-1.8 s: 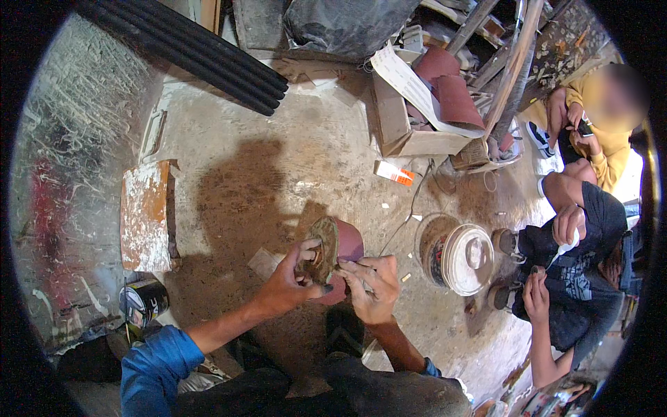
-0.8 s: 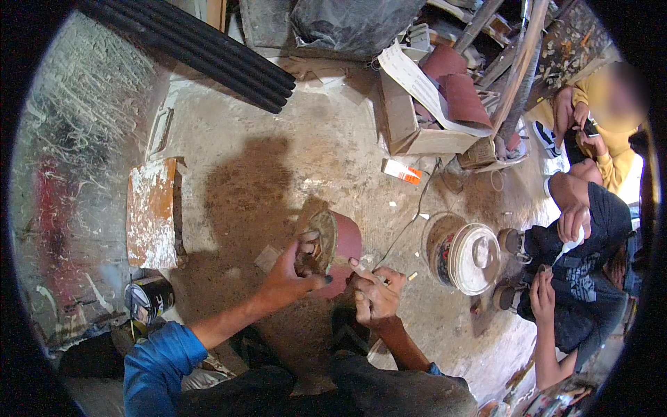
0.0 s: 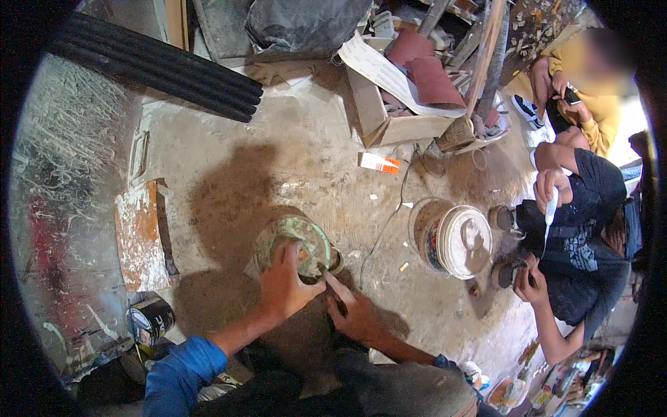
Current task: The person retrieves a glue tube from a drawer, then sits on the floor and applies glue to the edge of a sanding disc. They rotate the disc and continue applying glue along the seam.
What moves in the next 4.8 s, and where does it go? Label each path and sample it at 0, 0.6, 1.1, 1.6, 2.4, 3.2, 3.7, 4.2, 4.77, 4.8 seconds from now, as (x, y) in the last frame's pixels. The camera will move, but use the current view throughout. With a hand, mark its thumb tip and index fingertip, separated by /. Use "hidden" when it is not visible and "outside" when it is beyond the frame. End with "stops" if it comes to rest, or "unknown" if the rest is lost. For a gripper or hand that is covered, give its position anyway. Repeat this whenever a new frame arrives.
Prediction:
sanding disc with red sandpaper rim: (295, 248) (296, 250) (296, 250) (332, 267) (330, 255) (317, 264) (310, 261) (323, 242) (306, 201) (307, 200)
small white glue bottle with nozzle: (551, 207) (551, 207) (551, 207) (551, 207) (551, 207) (551, 207) (409, 185) (399, 183) (376, 252) (373, 256)
left hand: (322, 279)/(302, 243) (321, 283)/(303, 246) (322, 285)/(297, 244) (307, 293)/(313, 248) (311, 279)/(310, 231) (294, 248)/(281, 203) (284, 250)/(281, 220) (294, 256)/(281, 216) (308, 245)/(275, 207) (307, 244)/(274, 208)
right hand: (333, 304)/(325, 279) (328, 302)/(322, 275) (333, 302)/(328, 279) (364, 268)/(375, 222) (356, 271)/(372, 236) (391, 231)/(394, 224) (396, 194)/(411, 188) (398, 182)/(401, 180) (389, 252)/(403, 206) (385, 259)/(400, 209)

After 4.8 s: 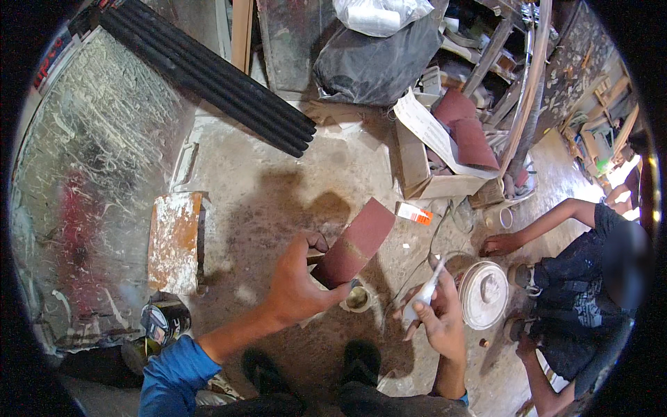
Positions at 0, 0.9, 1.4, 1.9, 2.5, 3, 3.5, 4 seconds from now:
sanding disc with red sandpaper rim: (355, 244) (353, 258) (356, 257) (357, 255) (358, 254) (355, 252) (359, 244) (364, 253)
small white glue bottle with nozzle: (422, 297) (443, 311) (445, 313) (444, 315) (444, 315) (451, 316) (410, 279) hidden
left hand: (349, 282)/(326, 247) (357, 293)/(325, 255) (354, 298)/(328, 259) (358, 295)/(329, 257) (358, 296)/(327, 261) (355, 293)/(328, 257) (354, 294)/(325, 256) (348, 283)/(325, 243)
right hand: (413, 303)/(432, 261) (453, 311)/(455, 301) (450, 313)/(455, 308) (449, 314)/(456, 308) (449, 315)/(456, 310) (457, 312)/(462, 305) (401, 273)/(409, 267) (401, 292)/(422, 282)

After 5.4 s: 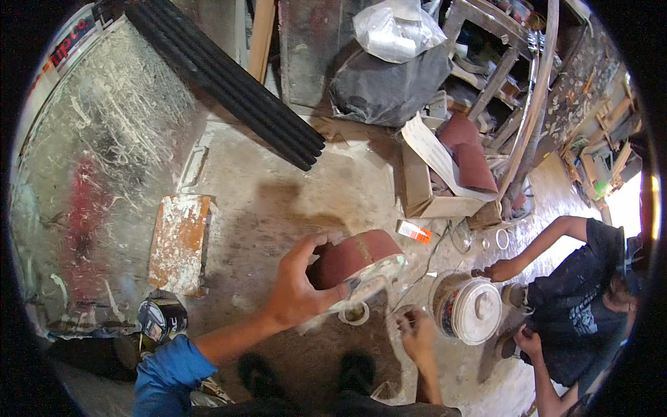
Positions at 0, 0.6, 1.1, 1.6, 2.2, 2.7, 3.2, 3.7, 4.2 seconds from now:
sanding disc with red sandpaper rim: (356, 270) (376, 286) (380, 287) (379, 287) (377, 289) (376, 292) (375, 289) (379, 304) (376, 315)
left hand: (346, 281)/(334, 242) (365, 318)/(356, 277) (371, 316)/(361, 277) (370, 316)/(359, 276) (370, 318)/(356, 278) (370, 317)/(360, 281) (370, 315)/(358, 276) (364, 302)/(363, 260) (358, 293)/(372, 266)
right hand: (395, 316)/(397, 313) (396, 302)/(404, 299) (404, 305)/(418, 306) (394, 331)/(390, 325) (417, 315)/(413, 280) (410, 322)/(395, 285) (420, 326)/(407, 281) (443, 289)/(447, 261) (423, 289)/(418, 278)

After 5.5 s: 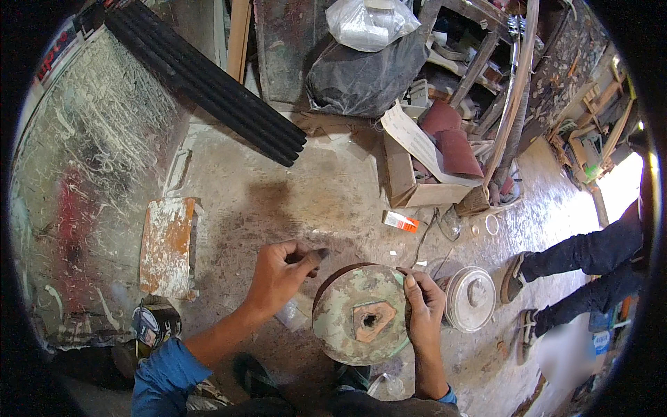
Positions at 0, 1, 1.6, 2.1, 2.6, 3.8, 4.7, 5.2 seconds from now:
sanding disc with red sandpaper rim: (364, 314) (327, 313) (320, 325) (319, 331) stops
small white glue bottle with nozzle: hidden (404, 276) (419, 330) (418, 334) stops
left hand: (317, 257)/(319, 256) (308, 282)/(307, 275) (317, 283)/(313, 287) (320, 287)/(310, 292) (324, 286)/(309, 294) (325, 285)/(310, 293) stops
right hand: (409, 279)/(400, 274) (397, 277)/(399, 270) (418, 332)/(425, 325) (414, 331)/(421, 326) (413, 331)/(420, 328) stops

